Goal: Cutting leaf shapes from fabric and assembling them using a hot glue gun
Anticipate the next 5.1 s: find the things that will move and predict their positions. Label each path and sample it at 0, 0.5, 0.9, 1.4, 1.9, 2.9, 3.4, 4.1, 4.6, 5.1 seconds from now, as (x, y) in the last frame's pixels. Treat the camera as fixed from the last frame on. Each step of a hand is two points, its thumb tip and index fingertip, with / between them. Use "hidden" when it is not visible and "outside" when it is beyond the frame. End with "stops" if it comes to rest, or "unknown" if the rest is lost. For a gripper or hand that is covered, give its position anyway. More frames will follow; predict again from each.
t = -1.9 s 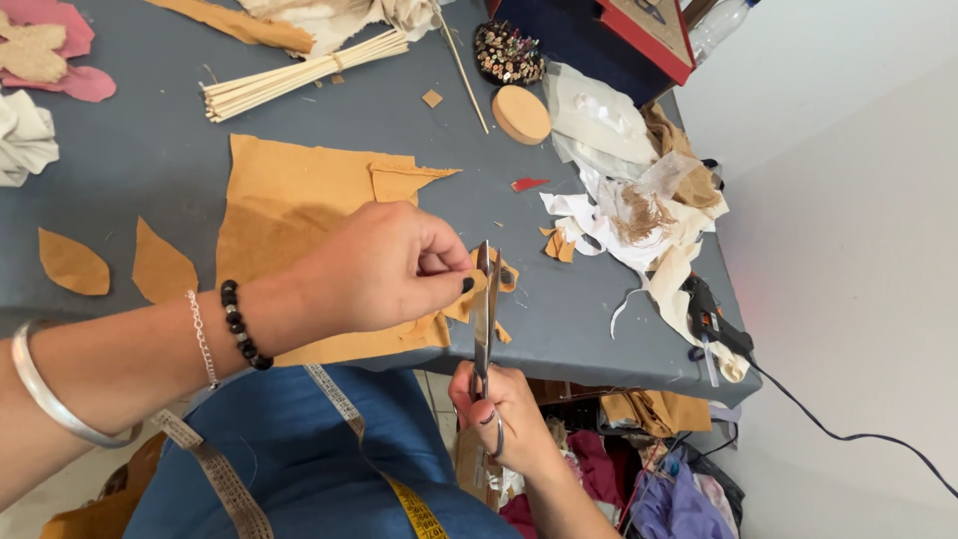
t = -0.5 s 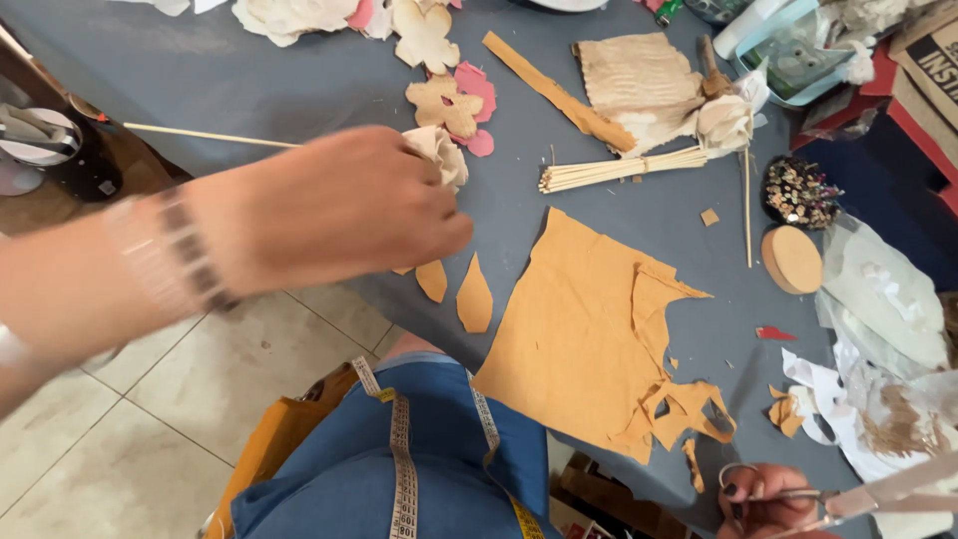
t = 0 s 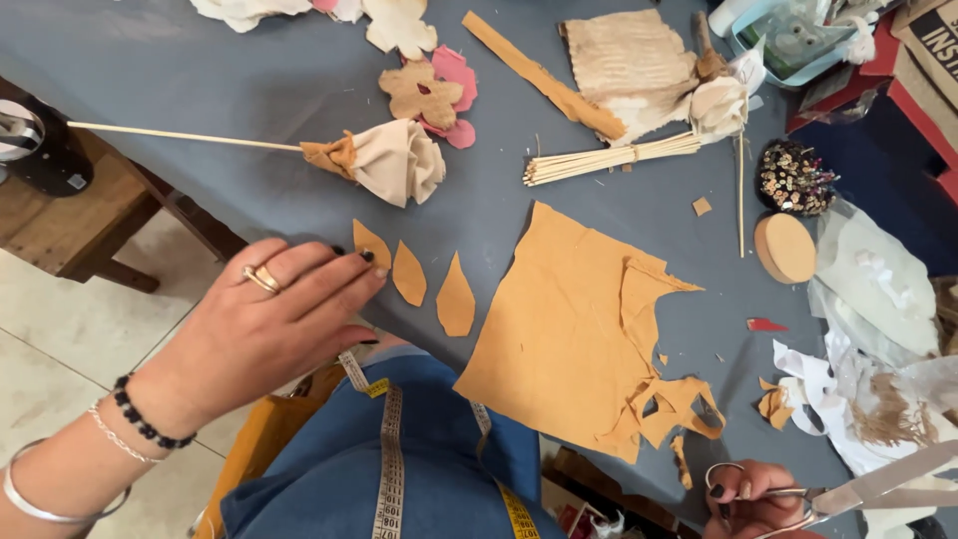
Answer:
metal scissors: (831, 502) (824, 499) (831, 504) (776, 459) (819, 398) (524, 505) (557, 499) (575, 515) (569, 518) (566, 515)
large orange fabric sheet: (561, 322) (561, 322) (561, 322) (561, 322) (583, 314) (570, 339) (581, 337) (588, 347) (584, 350) (585, 355)
ragged orange fabric offcut: (671, 404) (671, 404) (671, 404) (671, 404) (729, 372) (718, 369) stops
left hand: (381, 329)/(378, 276) (449, 351)/(454, 335) (442, 343)/(468, 327) (542, 431)/(561, 397) (505, 422)/(514, 414) (511, 442)/(498, 457) (538, 436)/(535, 428) (581, 464)/(572, 463) (575, 478)/(576, 463) (570, 475)/(566, 469)
right hand: (739, 502)/(742, 493) outside/(734, 487) outside/(738, 509) (721, 444)/(724, 409) (762, 423)/(780, 410) outside outside outside outside/(508, 535) outside

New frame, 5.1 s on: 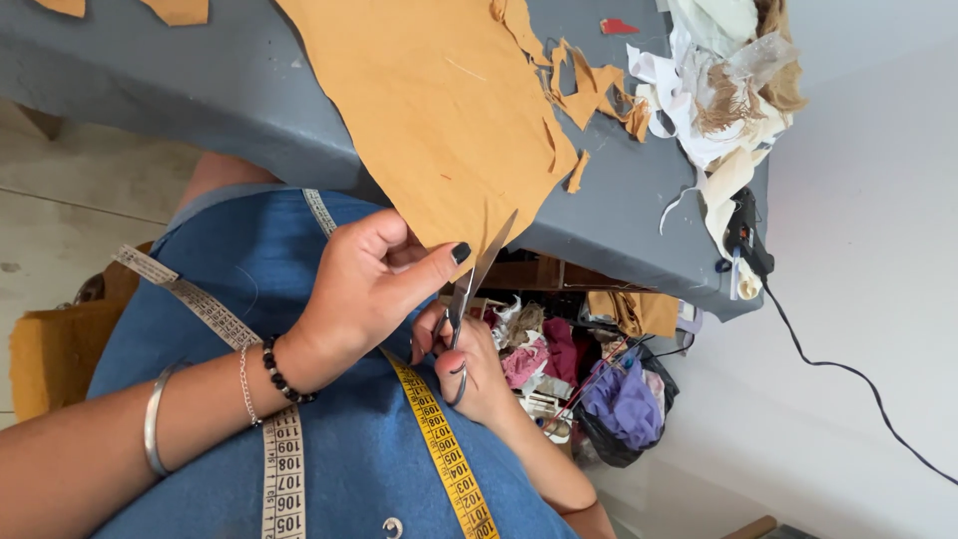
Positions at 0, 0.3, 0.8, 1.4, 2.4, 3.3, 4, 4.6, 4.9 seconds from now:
metal scissors: (461, 296) (461, 292) (458, 296) (447, 301) (431, 291) (415, 291) (391, 277) (389, 291) (468, 309)
large orange fabric sheet: (434, 112) (435, 114) (433, 117) (425, 113) (409, 102) (391, 109) stops
left hand: (454, 256)/(448, 253) (445, 251)/(441, 252) (437, 259)/(429, 261) (417, 258)/(422, 251) (386, 265)/(314, 283) (361, 253)/(303, 287) (359, 250)/(331, 282) (354, 252)/(330, 281) (341, 248)/(350, 256)
right hand: (455, 367)/(415, 348) (452, 366)/(424, 358) (451, 378)/(425, 361) (445, 379)/(444, 379) (447, 363)/(454, 364) (431, 359)/(449, 362) (404, 351)/(420, 360) (399, 354)/(408, 364) (512, 385)/(502, 378)

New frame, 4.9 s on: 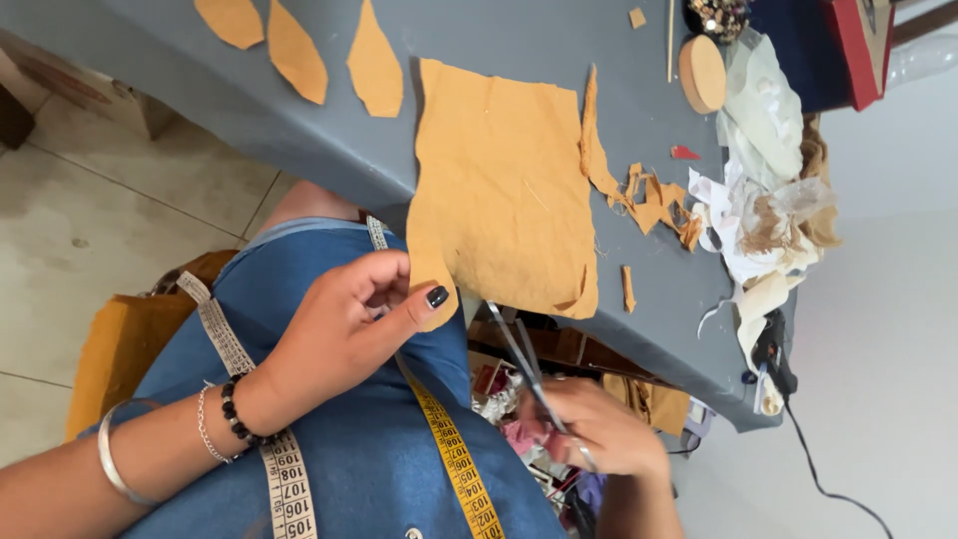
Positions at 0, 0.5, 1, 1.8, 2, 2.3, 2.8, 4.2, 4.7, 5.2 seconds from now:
metal scissors: (524, 367) (577, 152) (753, 206) (909, 92) (914, 89) (894, 63) (769, 278) (738, 253) (727, 248) (768, 249)
large orange fabric sheet: (501, 187) (492, 186) (657, 244) (698, 199) (706, 174) (706, 174) (830, 178) (752, 259) (739, 258) (727, 263)
orange fabric leaf: hidden hidden hidden hidden hidden (860, 21) outside (949, 125) (933, 119) (902, 145)
left hand: (435, 292)/(436, 300) (420, 288)/(414, 270) (704, 214)/(699, 228) (917, 97)/outside (902, 101)/outside (853, 101)/(915, 66) outside (882, 184)/(942, 145) (866, 181)/(931, 143) (852, 200)/(900, 170)
right hand: (562, 447)/(540, 439) (559, 206)/(589, 141) (717, 231)/(728, 223) (786, 138)/(784, 150) (783, 131)/(791, 127) (760, 123)/(761, 126) (798, 372)/(669, 327) (723, 322)/(658, 309) (704, 314)/(648, 311) (765, 334)/(673, 309)

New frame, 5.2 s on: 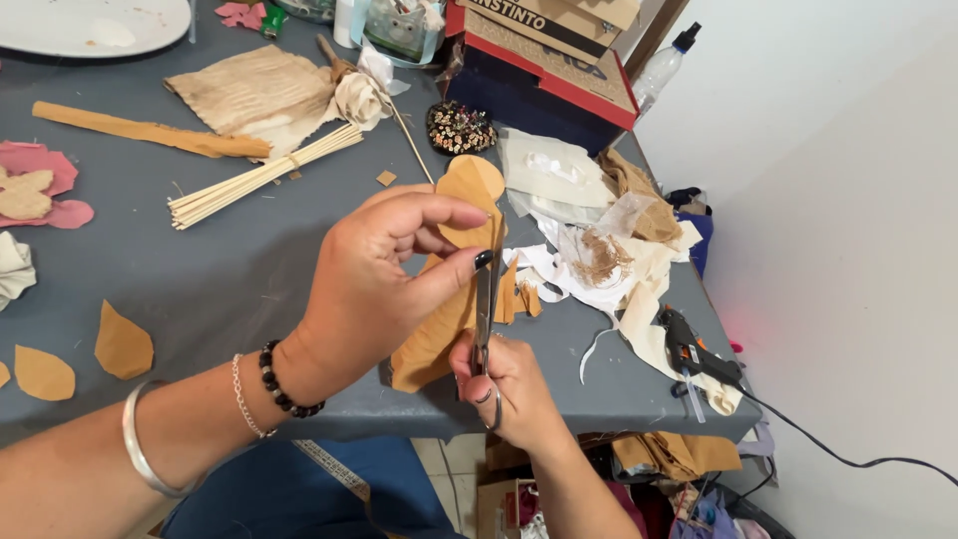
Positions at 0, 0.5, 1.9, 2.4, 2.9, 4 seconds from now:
metal scissors: (485, 307) (474, 306) (467, 315) (462, 303) (469, 306) (474, 298)
large orange fabric sheet: (434, 341) (422, 337) (403, 348) stops
orange fabric leaf: (469, 207) (456, 202) (439, 224) (443, 235) (439, 235) (430, 246)
left hand: (476, 254)/(479, 222) (463, 250)/(454, 229) (426, 261)/(440, 239) (428, 270)/(438, 257) (414, 257)/(441, 241) (403, 254)/(452, 249)
right hand: (483, 386)/(468, 387) (463, 383)/(460, 392) (454, 390)/(462, 399) (451, 383)/(457, 387) (456, 383)/(464, 393) (465, 379)/(467, 385)

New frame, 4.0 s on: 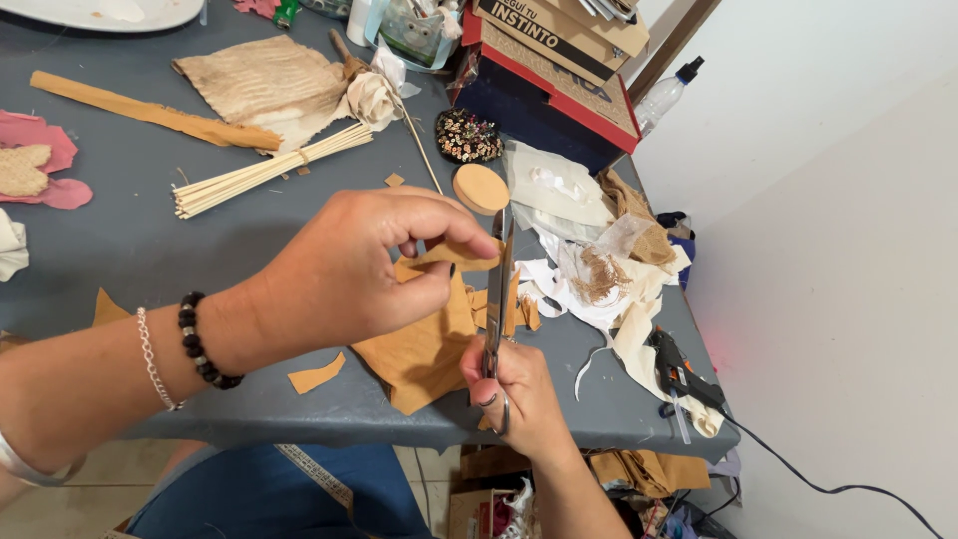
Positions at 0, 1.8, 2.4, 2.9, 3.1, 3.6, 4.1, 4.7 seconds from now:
metal scissors: (497, 307) (398, 234) (417, 219) stops
large orange fabric sheet: (422, 352) (417, 325) (370, 317) stops
orange fabric leaf: (467, 255) outside (247, 388) (378, 404) (423, 415) (556, 407) (638, 401) (705, 409)
black hot glue gun: (681, 373) (681, 373) (681, 373) (681, 373) (681, 373) (668, 368) (872, 397) (756, 505)
left hand: (439, 261)/(489, 259) outside (211, 395)/(230, 360) (370, 419)/(377, 385) (405, 412)/(413, 396) (602, 403)/(614, 416) (614, 382)/(630, 386) (693, 398)/(711, 408)
right hand: (488, 386)/(479, 392) (409, 273)/(429, 266) (370, 329)/(354, 299) (413, 409)/(413, 391) (509, 409)/(507, 398) (687, 401)/(680, 358) (844, 405)/(875, 384) (736, 516)/(740, 488)

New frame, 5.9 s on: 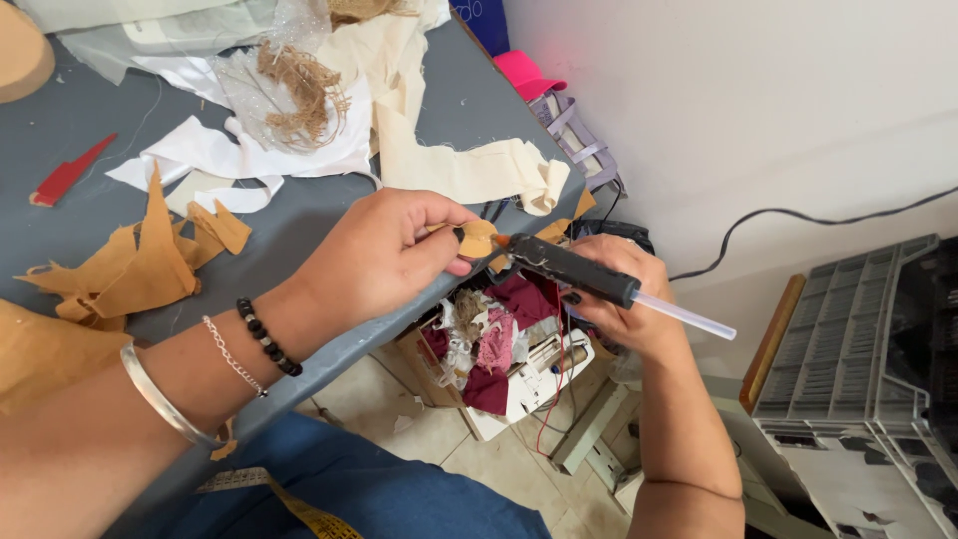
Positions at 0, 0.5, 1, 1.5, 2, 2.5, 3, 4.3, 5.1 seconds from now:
orange fabric leaf: (473, 238) (459, 235) (443, 235) (352, 294) (245, 479) (197, 514) (196, 515) outside outside
black hot glue gun: (573, 269) (574, 268) (570, 268) (520, 177) (458, 169) stops
left hand: (445, 239)/(482, 232) (430, 239)/(464, 233) (413, 237)/(449, 231) (319, 304)/(375, 300) (212, 494)/(262, 452) (178, 531)/(197, 522) (173, 533)/outside unknown
right hand: (563, 293)/(567, 262) (566, 291)/(567, 264) (557, 292)/(558, 261) (529, 216)/(529, 174) (359, 375)/(335, 337) (225, 508)/(228, 473) (225, 508)/(237, 478) outside outside

